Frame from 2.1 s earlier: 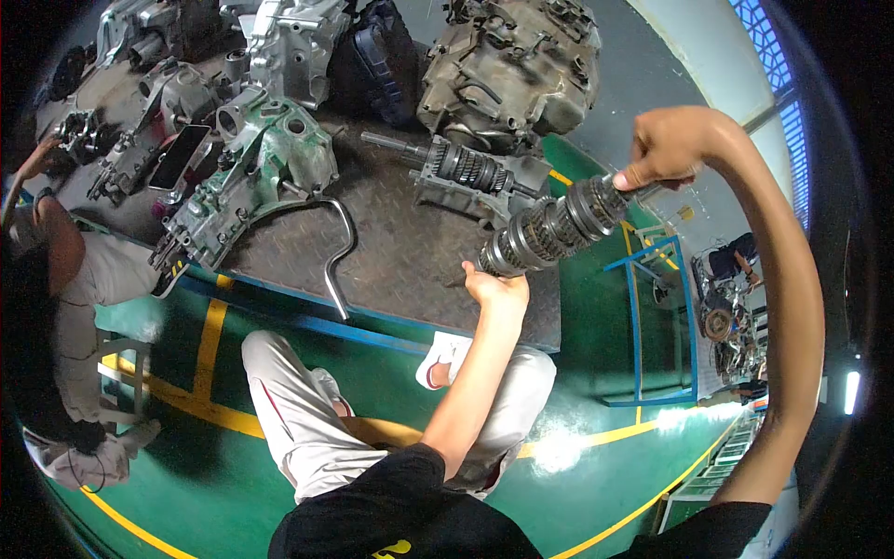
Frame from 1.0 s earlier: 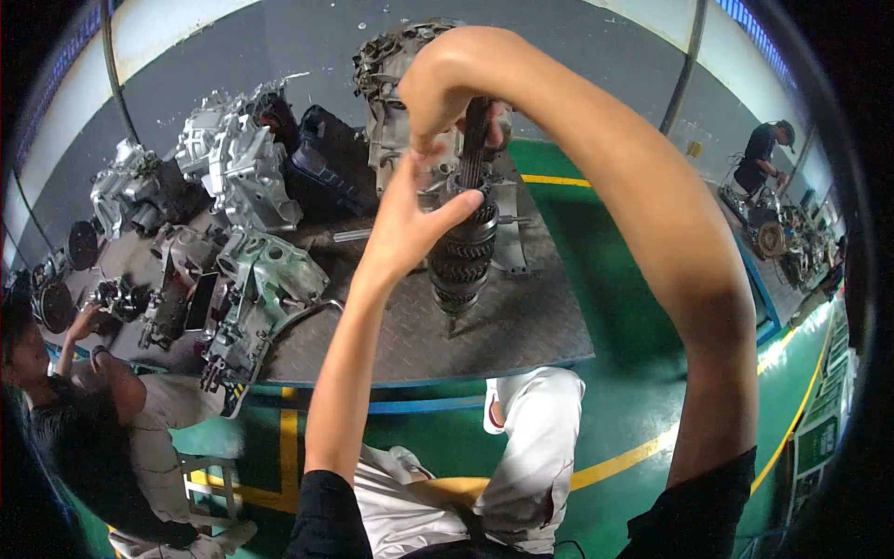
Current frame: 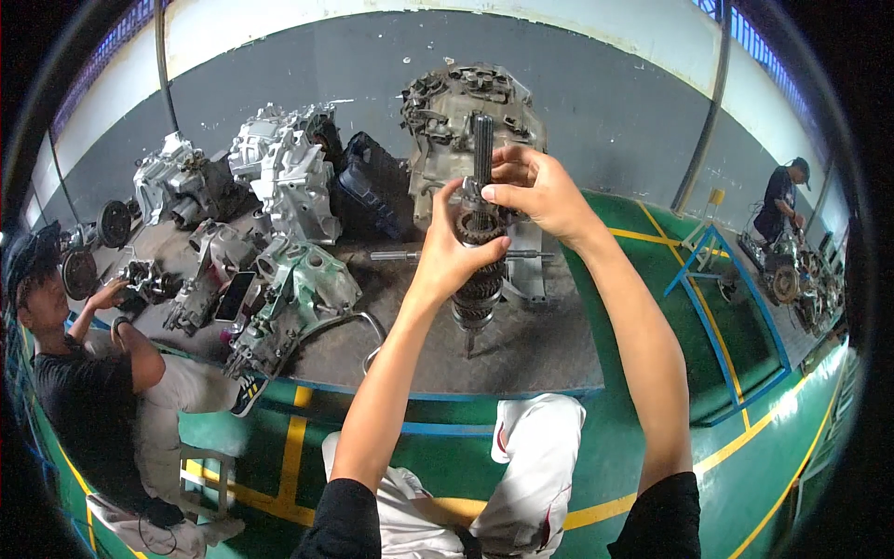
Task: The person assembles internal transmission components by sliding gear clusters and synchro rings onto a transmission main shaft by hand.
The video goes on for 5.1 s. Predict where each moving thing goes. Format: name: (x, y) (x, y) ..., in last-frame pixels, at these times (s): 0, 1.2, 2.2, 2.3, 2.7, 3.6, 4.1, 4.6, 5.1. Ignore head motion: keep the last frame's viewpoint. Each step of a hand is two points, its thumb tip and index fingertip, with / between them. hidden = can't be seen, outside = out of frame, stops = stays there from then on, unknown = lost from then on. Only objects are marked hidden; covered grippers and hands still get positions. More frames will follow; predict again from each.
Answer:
splined main shaft with gears: (479, 263) (478, 261) (480, 259) (480, 258) (476, 257) (481, 263) (484, 263) (489, 276) (501, 279)
small helical gear: (482, 219) (481, 210) (478, 205) (478, 204) (472, 204) (484, 212) (493, 213) (502, 225) (586, 110)
synchro hub with sleeve: (481, 239) (483, 238) (486, 230) (486, 229) (481, 230) (484, 237) (488, 240) (489, 250) (508, 239)
left hand: (508, 244)/(458, 180) (506, 221)/(489, 201) (504, 217)/(475, 196) (504, 216)/(475, 195) (496, 215)/(472, 194) (508, 224)/(485, 200) (461, 191)/(481, 194) (513, 265)/(485, 214) (527, 267)/(501, 220)
right hand: (487, 194)/(487, 163) (473, 339)/(471, 296) (472, 323)/(474, 291) (473, 324)/(474, 291) (460, 323)/(469, 286) (466, 331)/(474, 289) (467, 330)/(476, 288) (514, 248)/(521, 204) (576, 102)/(566, 100)

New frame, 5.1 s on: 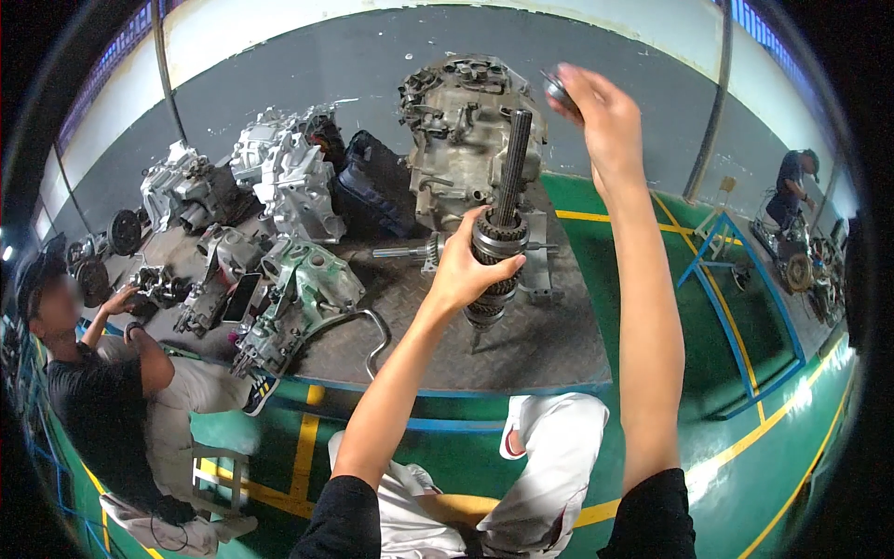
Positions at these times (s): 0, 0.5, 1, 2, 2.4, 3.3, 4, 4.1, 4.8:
splined main shaft with gears: (494, 275) (485, 273) (478, 271) (477, 272) (481, 273) (493, 283) (492, 272) (486, 271) (473, 273)
small helical gear: (562, 94) (540, 325) (519, 333) (538, 343) (545, 347) (545, 347) (534, 367) (532, 371) (518, 393)
synchro hub with sleeve: (500, 233) (488, 234) (477, 231) (477, 231) (484, 236) (501, 242) (499, 229) (492, 228) (473, 234)
left hand: (519, 262)/(493, 215) (511, 255)/(477, 209) (501, 252)/(476, 213) (498, 254)/(473, 214) (507, 259)/(477, 210) (521, 273)/(493, 219) (519, 256)/(491, 211) (512, 255)/(487, 212) (498, 255)/(471, 211)
right hand: (558, 89)/(549, 87) (541, 338)/(546, 317) (513, 337)/(529, 313) (531, 354)/(539, 332) (534, 285)/(542, 265) (526, 107)/(540, 88) (523, 357)/(533, 335) (526, 362)/(535, 332) (550, 400)/(509, 368)

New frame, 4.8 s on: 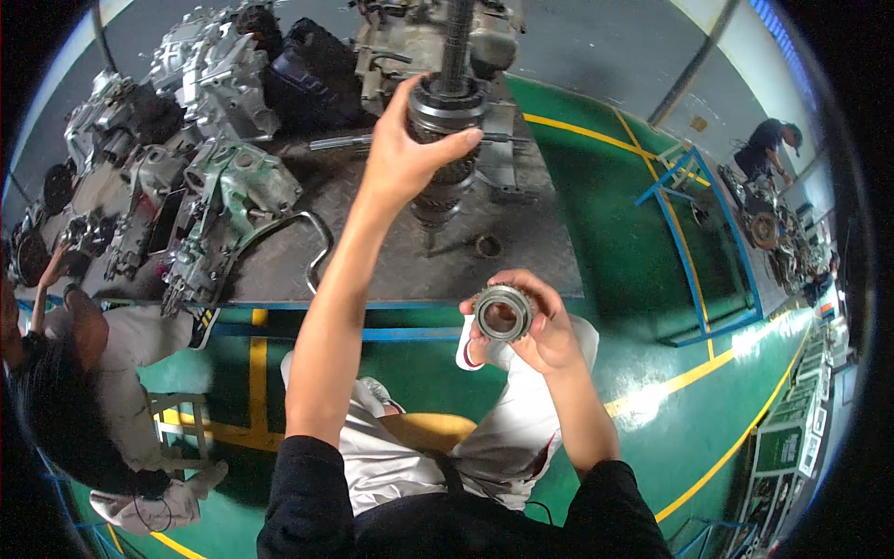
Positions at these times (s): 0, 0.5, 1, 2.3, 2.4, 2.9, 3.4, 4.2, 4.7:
splined main shaft with gears: (444, 157) (436, 148) (456, 162) (492, 127) (495, 125) (464, 132) (448, 132) (449, 130) (416, 131)
small helical gear: (503, 313) (463, 309) (544, 246) stops
synchro hub with sleeve: (447, 108) (439, 95) (461, 118) (524, 81) (528, 75) (506, 4) outside outside outside
left hand: (481, 136)/(445, 82) (469, 127)/(436, 78) (493, 152)/(458, 89) (517, 137)/(488, 90) (520, 138)/(491, 92) (497, 132)/(468, 95) (485, 131)/(464, 95) (478, 128)/(450, 91) (424, 106)/(400, 85)
right hand: (548, 326)/(491, 279) (461, 360)/(464, 280) (539, 258)/(554, 238) (496, 86)/(520, 65) (503, 79)/(524, 57) (470, 8)/outside outside outside outside

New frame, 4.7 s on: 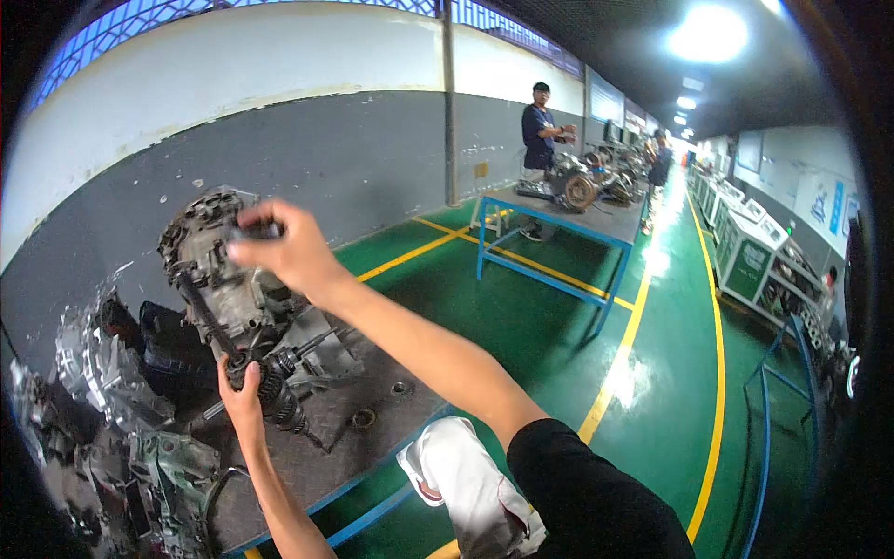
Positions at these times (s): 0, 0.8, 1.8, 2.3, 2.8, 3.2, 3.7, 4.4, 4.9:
splined main shaft with gears: (256, 380) (250, 393) (277, 384) (278, 371) (276, 378) (273, 379) (249, 400) (268, 385) (284, 377)
synchro hub with sleeve: (257, 232) (367, 415) (400, 417) stops
left hand: (249, 363)/(228, 352) (239, 374)/(220, 364) (277, 360)/(258, 350) (282, 350)/(260, 343) (278, 357)/(255, 349) (278, 356)/(254, 349) (251, 379)/(227, 365) (269, 371)/(246, 358) (286, 367)/(262, 352)
right hand: (236, 260)/(244, 230) (369, 432)/(366, 415) (406, 431)/(396, 416) (406, 431)/(389, 414) (406, 413)/(398, 394) (404, 412)/(403, 406) (390, 403)/(392, 390) (399, 401)/(397, 383) (400, 401)/(394, 385)

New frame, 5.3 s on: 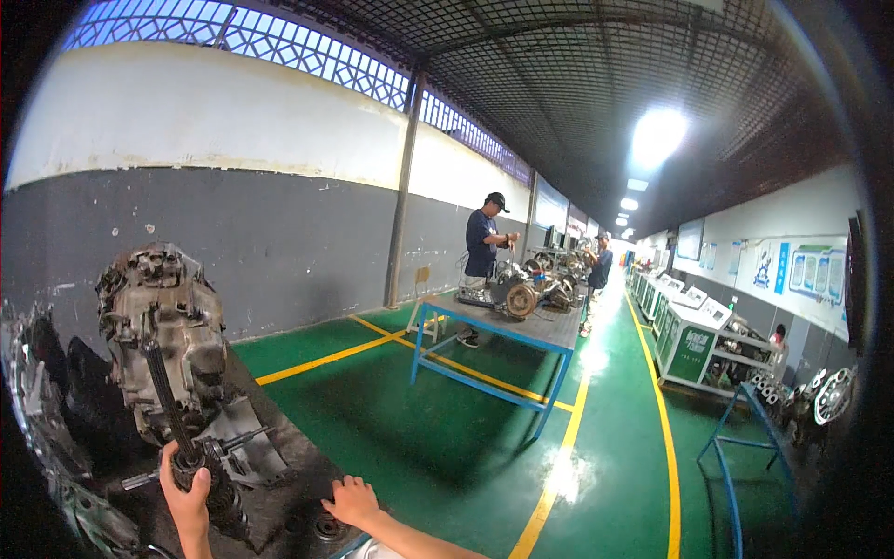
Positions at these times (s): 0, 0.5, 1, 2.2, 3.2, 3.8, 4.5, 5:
splined main shaft with gears: (203, 478) (198, 467) (200, 473) (185, 473) (194, 471) (192, 469) (201, 472) (195, 477)
left hand: (203, 467)/(176, 443) (191, 449)/(168, 431) (197, 458)/(174, 436) (174, 453)/(151, 435) (188, 447)/(162, 433) (182, 449)/(158, 434) (194, 452)/(170, 433) (188, 455)/(162, 436)

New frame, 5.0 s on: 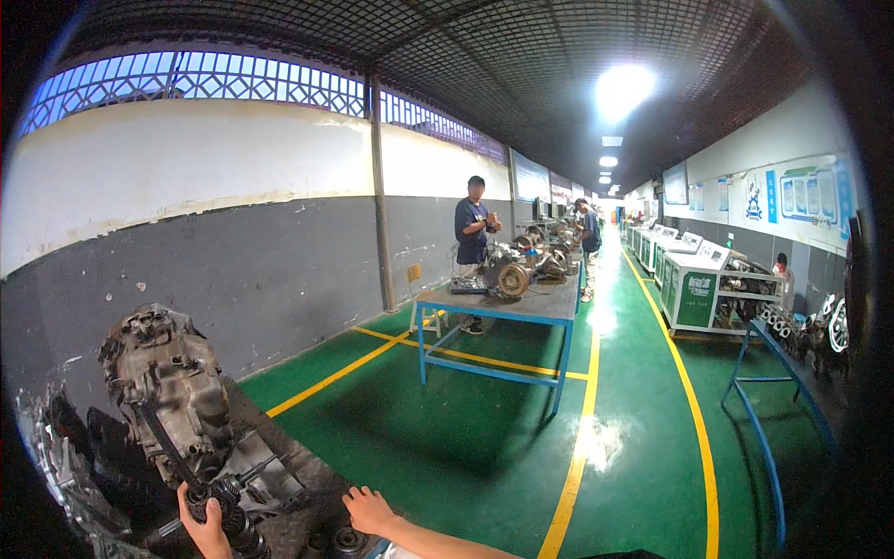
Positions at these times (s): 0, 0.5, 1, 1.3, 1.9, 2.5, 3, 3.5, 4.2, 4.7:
left hand: (205, 492)/(181, 479) (202, 494)/(183, 482) (206, 497)/(183, 483) (203, 495)/(181, 482) (201, 492)/(181, 479) (204, 494)/(181, 480) (205, 496)/(185, 481) (216, 489)/(189, 476) (204, 498)/(181, 485) (185, 493)/(163, 483)

